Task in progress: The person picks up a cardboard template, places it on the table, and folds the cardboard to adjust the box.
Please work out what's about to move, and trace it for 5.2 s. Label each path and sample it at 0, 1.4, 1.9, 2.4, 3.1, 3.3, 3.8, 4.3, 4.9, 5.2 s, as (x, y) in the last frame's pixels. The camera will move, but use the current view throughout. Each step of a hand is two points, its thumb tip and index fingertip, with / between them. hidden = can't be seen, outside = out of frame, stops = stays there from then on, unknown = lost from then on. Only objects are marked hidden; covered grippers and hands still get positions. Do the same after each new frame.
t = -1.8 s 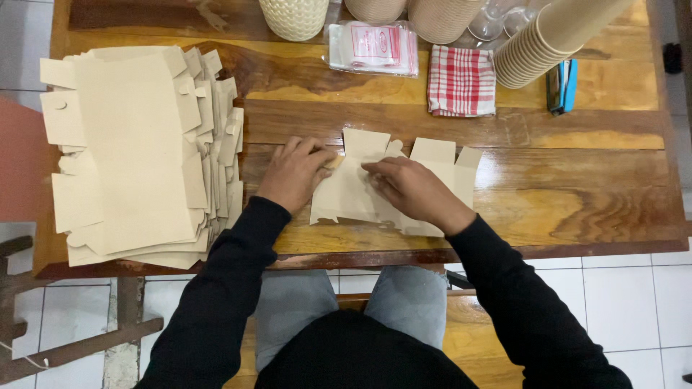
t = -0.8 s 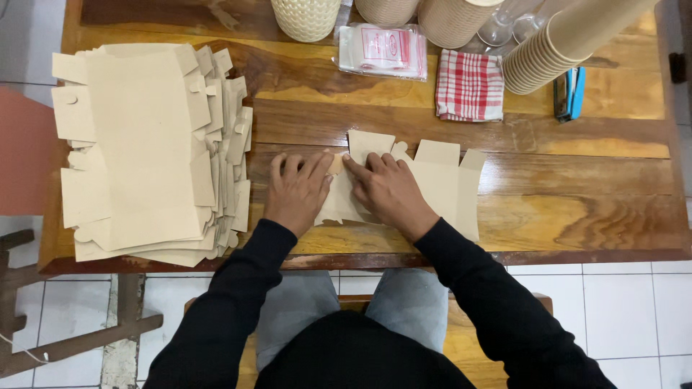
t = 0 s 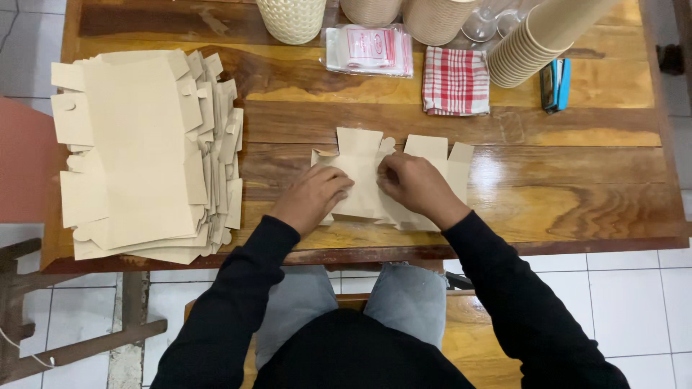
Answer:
tan cardboard box template: (387, 189) (387, 190) (389, 190) (388, 191) (390, 194) (390, 193) (389, 193) (376, 192) (368, 195) (366, 193)
left hand: (346, 195)/(351, 187) (341, 191)/(347, 162) (342, 189)/(347, 156) (350, 191)/(351, 191) (372, 192)/(381, 168) (378, 195)/(382, 165) (377, 196)/(378, 168) (363, 203)/(365, 186) (377, 204)/(380, 186) (378, 205)/(393, 146)
right hand: (384, 185)/(383, 176) (373, 188)/(371, 165) (386, 194)/(382, 160) (392, 187)/(396, 157) (396, 181)/(389, 166) (398, 180)/(396, 165) (399, 180)/(398, 163) (419, 191)/(414, 178) (403, 191)/(400, 138) (406, 191)/(399, 173)

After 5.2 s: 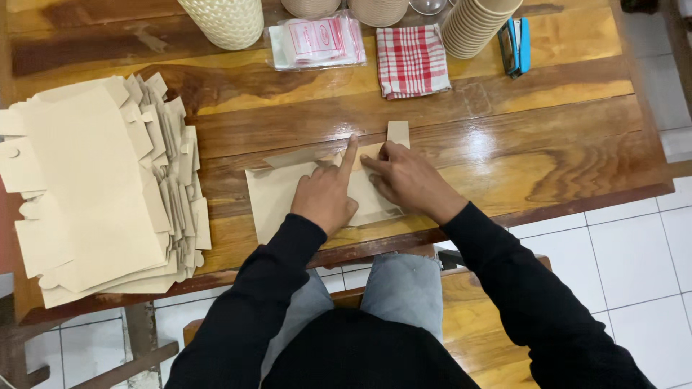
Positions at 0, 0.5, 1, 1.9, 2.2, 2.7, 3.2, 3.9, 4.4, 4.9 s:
left hand: (348, 202)/(352, 140) (354, 198)/(351, 151) (343, 199)/(347, 154) (381, 178)/(390, 146) (379, 178)/(388, 145) (330, 202)/(346, 181) (262, 203)/(264, 194) (253, 196)/(240, 174) (275, 256)/(251, 226) (261, 226)/(262, 206)
right hand: (375, 183)/(365, 165) (372, 180)/(371, 150) (395, 179)/(388, 143) (407, 177)/(403, 150) (407, 174)/(406, 152) (406, 175)/(426, 164) (404, 173)/(424, 163) (411, 164)/(421, 153) (397, 157)/(404, 117) (394, 186)/(391, 169)

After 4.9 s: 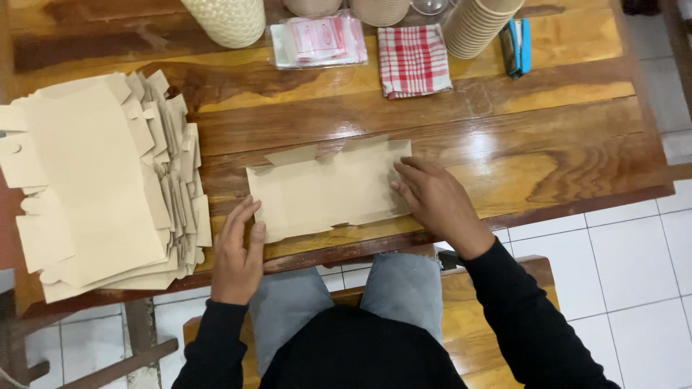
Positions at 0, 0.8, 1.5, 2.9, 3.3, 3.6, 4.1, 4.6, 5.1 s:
tan cardboard box template: (333, 189) (339, 197) (346, 194) (346, 196) (347, 198) stops
left hand: (260, 222)/(261, 202) (257, 230)/(245, 220) (249, 218)/(245, 213) (302, 121)/(305, 107) (326, 137)/(334, 122) (370, 145)/(382, 117) (381, 136)/(381, 129) stops
right hand: (393, 183)/(390, 167) (364, 181)/(355, 146) (375, 130)/(363, 111) (381, 129)/(379, 117) (376, 139)/(381, 123) (379, 139)/(386, 116) (391, 141)/(397, 124) stops

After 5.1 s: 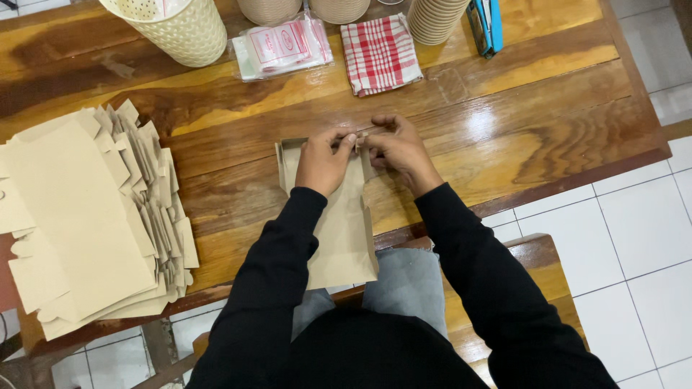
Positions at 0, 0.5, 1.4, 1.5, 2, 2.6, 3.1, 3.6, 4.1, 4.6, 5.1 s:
left hand: (351, 133)/(356, 132) (352, 135)/(356, 126) (350, 155)/(339, 119) (350, 159)/(332, 114) (268, 159)/(253, 143) (274, 165)/(262, 148) (267, 169)/(258, 144) (268, 171)/(253, 139) (266, 159)/(248, 136) (257, 162)/(237, 136) (266, 160)/(227, 132)
right hand: (364, 142)/(376, 121) (359, 138)/(372, 125) (352, 138)/(364, 132) (351, 139)/(363, 132) (355, 139)/(362, 134) (365, 142)/(368, 138) (355, 145)/(360, 138) (357, 144)/(358, 138) (345, 121)/(351, 121) (271, 154)/(279, 150) (276, 153)/(283, 152)

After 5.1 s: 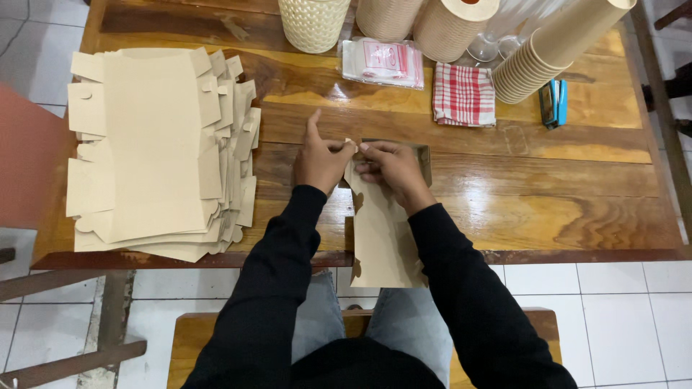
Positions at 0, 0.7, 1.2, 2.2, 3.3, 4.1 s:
left hand: (355, 146)/(322, 112) (354, 147)/(349, 131) (354, 142)/(349, 133) (363, 142)/(361, 144) (351, 145)/(360, 111) (337, 192)/(336, 176)
right hand: (360, 145)/(360, 148) (357, 148)/(356, 149) (357, 148)/(357, 152) (375, 149)/(375, 154) (419, 157)/(422, 136) (461, 180)/(455, 180)

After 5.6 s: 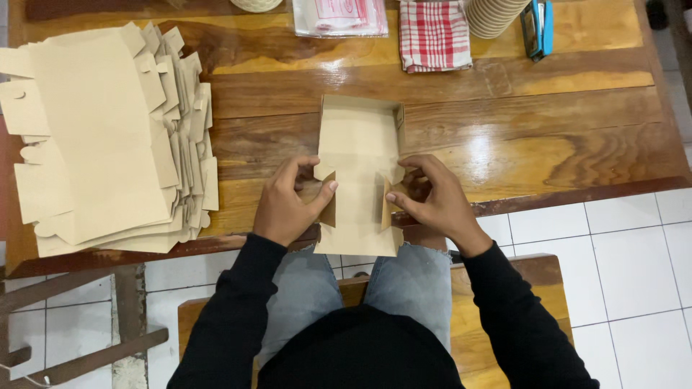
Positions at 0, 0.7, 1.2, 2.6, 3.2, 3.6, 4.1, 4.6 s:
tan cardboard box template: (359, 173) (361, 177) (360, 177) (358, 188) (348, 175) (340, 171) stops
left hand: (332, 185)/(317, 161) (334, 185)/(323, 177) (333, 189)/(299, 126) (393, 228)/(381, 203) (376, 201)/(375, 159) (374, 203)/(346, 148) (367, 194)/(345, 154) (368, 197)/(351, 154)
right hand: (389, 197)/(400, 163) (387, 196)/(406, 186) (383, 199)/(403, 157) (385, 194)/(388, 169) (389, 191)/(385, 172) (373, 185)/(373, 163) (372, 181)/(374, 160) (384, 178)/(377, 159)

